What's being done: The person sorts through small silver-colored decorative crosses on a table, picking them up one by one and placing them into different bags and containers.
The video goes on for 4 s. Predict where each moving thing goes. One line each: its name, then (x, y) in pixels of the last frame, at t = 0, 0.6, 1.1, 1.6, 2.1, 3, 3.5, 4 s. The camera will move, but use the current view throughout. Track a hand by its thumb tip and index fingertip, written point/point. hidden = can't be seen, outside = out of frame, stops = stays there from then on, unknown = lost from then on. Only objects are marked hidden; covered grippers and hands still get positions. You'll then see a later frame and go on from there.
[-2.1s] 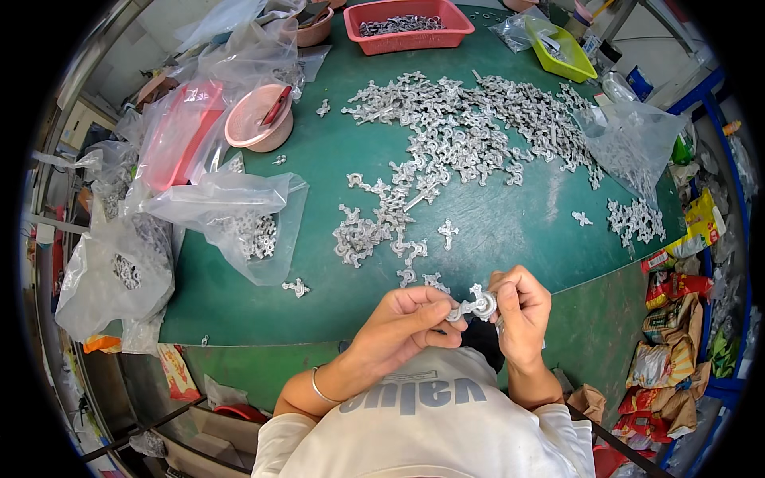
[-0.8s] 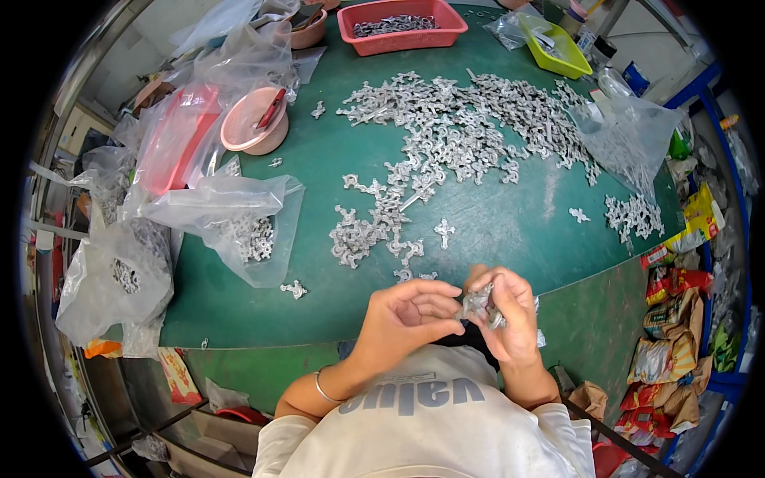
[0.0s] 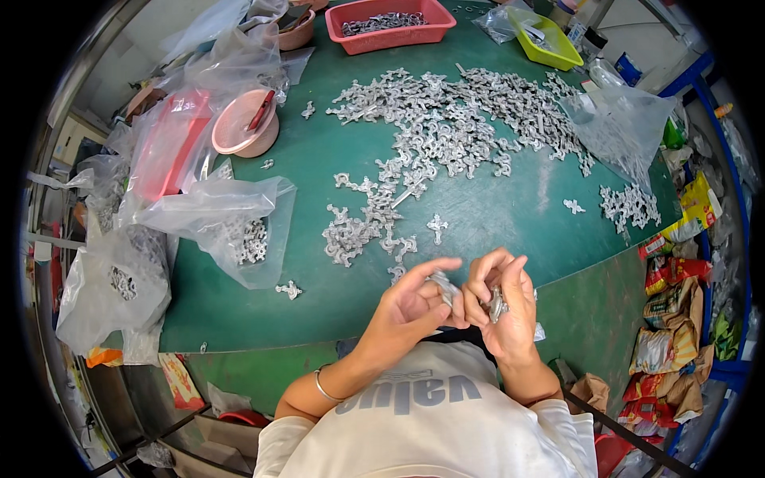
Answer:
silver metal cross: (443, 287) (412, 276) (415, 273) (415, 280) (453, 281) hidden hidden hidden
small bunch of silver crosses: (496, 305) (461, 282) (458, 281) (448, 282) hidden hidden (516, 287) (526, 305)
silver metal cross: (438, 226) (438, 226) (438, 226) (438, 226) (438, 226) (434, 221) (471, 267) (479, 284)
left hand: (453, 311)/(454, 265) (445, 287)/(445, 261) (435, 275)/(450, 259) (429, 275)/(452, 265) (461, 291)/(458, 262) (433, 234)/(438, 215) (464, 280)/(461, 251) (462, 305)/(468, 268)
right hand: (522, 256)/(479, 276) (477, 289)/(454, 272) (472, 291)/(457, 270) (461, 298)/(463, 289) (484, 264)/(445, 252) (479, 247)/(470, 248) (490, 278)/(487, 273) (496, 297)/(497, 287)

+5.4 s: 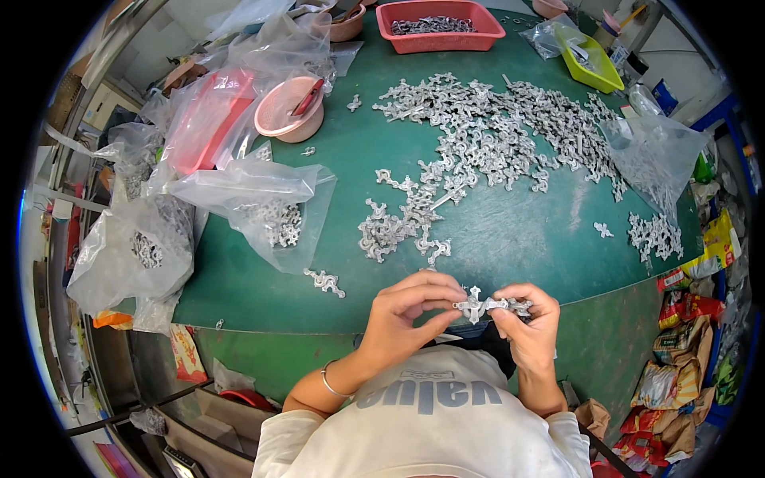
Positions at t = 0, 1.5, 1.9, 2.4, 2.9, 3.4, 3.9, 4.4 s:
small bunch of silver crosses: (519, 307) (460, 282) (465, 283) (495, 302) (506, 316) (491, 302) (493, 314) (489, 322)
silver metal cross: (475, 306) (359, 288) (352, 285) (342, 281) stops
silver metal cross: (427, 274) (427, 274) (435, 278) (453, 304) (455, 311) (451, 304) (449, 304) (453, 312)
left hand: (455, 315)/(463, 295) (346, 284)/(344, 289) (376, 289)/(375, 271) (438, 316)/(442, 296) (436, 305)/(441, 313) (433, 297)/(436, 311) (436, 293)/(441, 305) (438, 294)/(443, 309)
right hand: (490, 310)/(496, 296) (437, 291)/(451, 271) (446, 281)/(449, 274) (480, 295)/(473, 290) (482, 308)/(476, 310) (484, 298)/(473, 301) (470, 315)/(471, 311) (464, 331)/(474, 322)

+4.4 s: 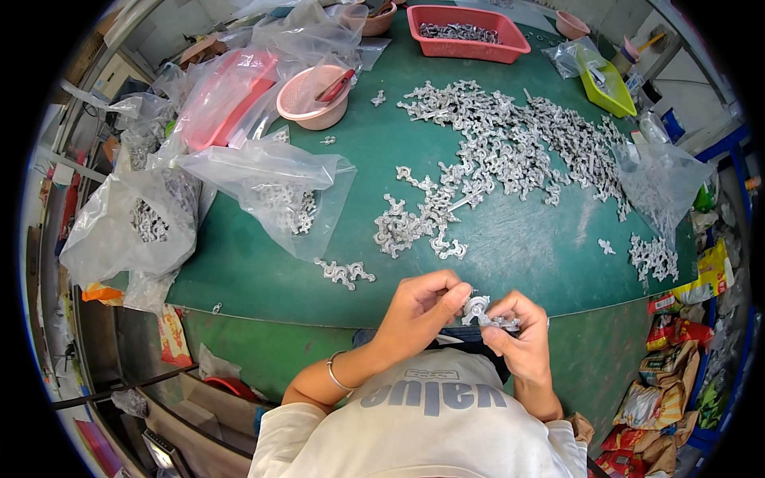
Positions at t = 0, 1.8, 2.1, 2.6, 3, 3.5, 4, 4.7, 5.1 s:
small bunch of silver crosses: (507, 323) (517, 332) (517, 331) (518, 328) (518, 320) (520, 313) (507, 283) (522, 241) (530, 235)
silver metal cross: (477, 310) (497, 311) (495, 308) (495, 304) (493, 295) (490, 288) (475, 262) (485, 222) (486, 213)
left hand: (462, 291)/(464, 306) (493, 280)/(491, 302) (491, 278)/(490, 300) (489, 273)/(489, 296) (482, 269)/(486, 289) (478, 263)/(482, 283) (462, 244)/(465, 261) (463, 206)/(472, 223) (466, 198)/(475, 215)
right hand: (483, 329)/(491, 321) (487, 338)/(503, 324) (484, 334)/(501, 321) (486, 327)/(500, 316) (494, 318)/(501, 310) (500, 307)/(499, 303) (493, 281)/(488, 280) (504, 241)/(499, 241) (506, 239)/(504, 234)

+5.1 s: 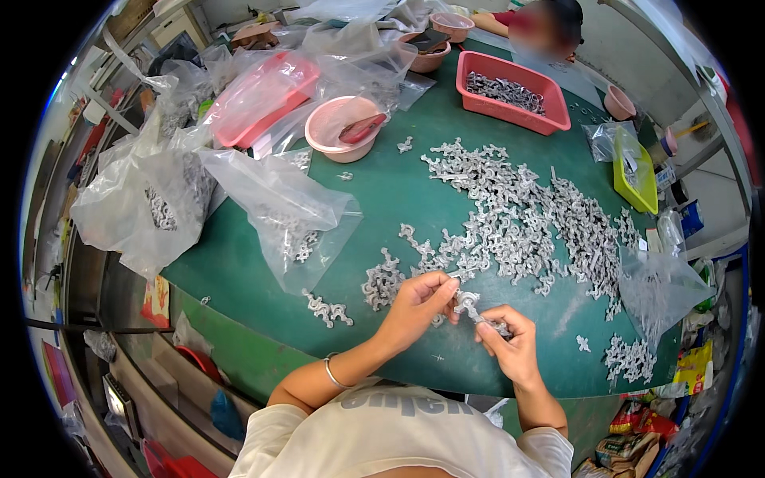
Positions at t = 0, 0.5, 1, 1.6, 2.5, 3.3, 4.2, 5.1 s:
small bunch of silver crosses: (502, 330) (501, 318) hidden hidden hidden (485, 286) (510, 315) (503, 390)
silver metal cross: hidden hidden hidden hidden hidden hidden (470, 316) (464, 385)
left hand: (452, 284)/(456, 299) (446, 288)/(452, 297) (446, 299)/(451, 297) (418, 315)/(418, 292) (388, 306)/(389, 281) (415, 318)/(420, 295) (439, 334)/(446, 310) (433, 376)/(443, 342)
right hand: (479, 328)/(478, 323) (483, 320)/(480, 317) (515, 139)/(509, 142) (457, 283)/(455, 271) (673, 272)/(675, 271) (468, 297)/(484, 282) (494, 309)/(493, 308) (477, 379)/(484, 371)

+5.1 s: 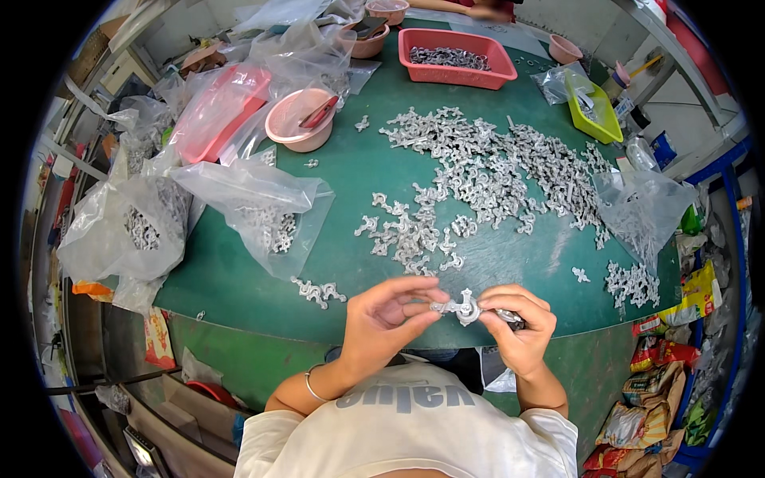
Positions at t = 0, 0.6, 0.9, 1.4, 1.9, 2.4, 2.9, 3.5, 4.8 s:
small bunch of silver crosses: (509, 318) (502, 296) (471, 270) (470, 296) (471, 279) (459, 287) (485, 313) (492, 319) (461, 292)
silver metal cross: (464, 308) (448, 296) (338, 280) (331, 279) hidden hidden hidden hidden hidden
silver metal cross: (453, 261) (453, 261) (453, 261) (447, 291) (368, 287) hidden hidden hidden hidden
silver metal cross: hidden (422, 274) (422, 274) (422, 274) (422, 274) (432, 283) (445, 304) (452, 319) hidden
silver metal cross: hidden hidden hidden hidden (414, 265) (414, 265) (414, 265) (414, 265) (422, 292)
left hand: (433, 318)/(434, 280) (416, 314)/(416, 291) (340, 293)/(340, 281) (425, 302)/(430, 282) (358, 285)/(361, 280) (386, 299)/(389, 280) (421, 320)/(425, 303) (429, 341)/(430, 324) (411, 305)/(412, 279)
right hand: (479, 314)/(484, 302) (477, 296)/(475, 281) (462, 274)/(467, 255) (451, 303)/(460, 283) (455, 285)/(459, 270) (439, 295)/(446, 280) (458, 311)/(461, 294) (470, 319)/(465, 307) (444, 294)/(450, 279)

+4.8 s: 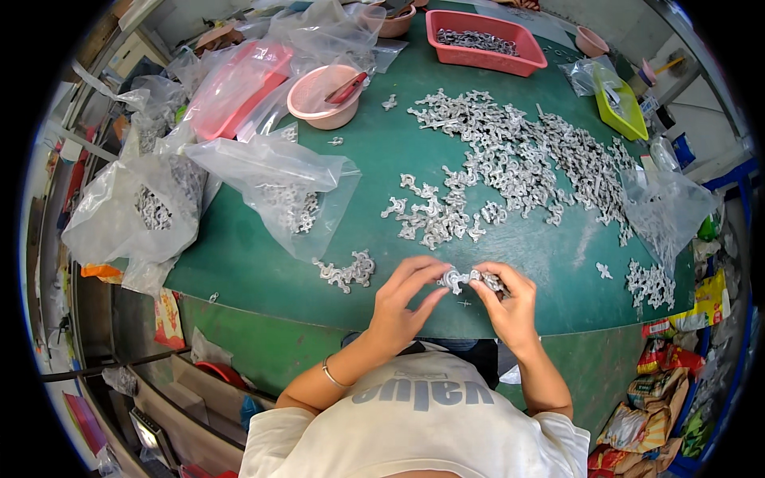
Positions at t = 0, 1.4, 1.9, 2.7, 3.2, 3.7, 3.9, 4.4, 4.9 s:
small bunch of silver crosses: (493, 282) (499, 270) (505, 320) (531, 314) (529, 319) (531, 350) (530, 354) (536, 358) (548, 362)
silver metal cross: (476, 231) (477, 254) (480, 295) (485, 310) (485, 312) (482, 318) (484, 322) (500, 330) (518, 333)
left hand: (442, 293)/(445, 266) (434, 295)/(437, 265) (463, 309)/(468, 281) (464, 314)/(471, 320) (462, 314)/(473, 313) (462, 324)/(475, 300) (463, 328)/(477, 305) (479, 333)/(497, 313) (499, 336)/(520, 316)
right hand: (475, 283)/(482, 268) (485, 266)/(490, 257) (477, 315)/(491, 300) (511, 307)/(511, 307) (508, 313)/(510, 310) (498, 336)/(509, 328) (498, 339)/(511, 332) (508, 344)/(526, 337) (521, 347)/(539, 342)

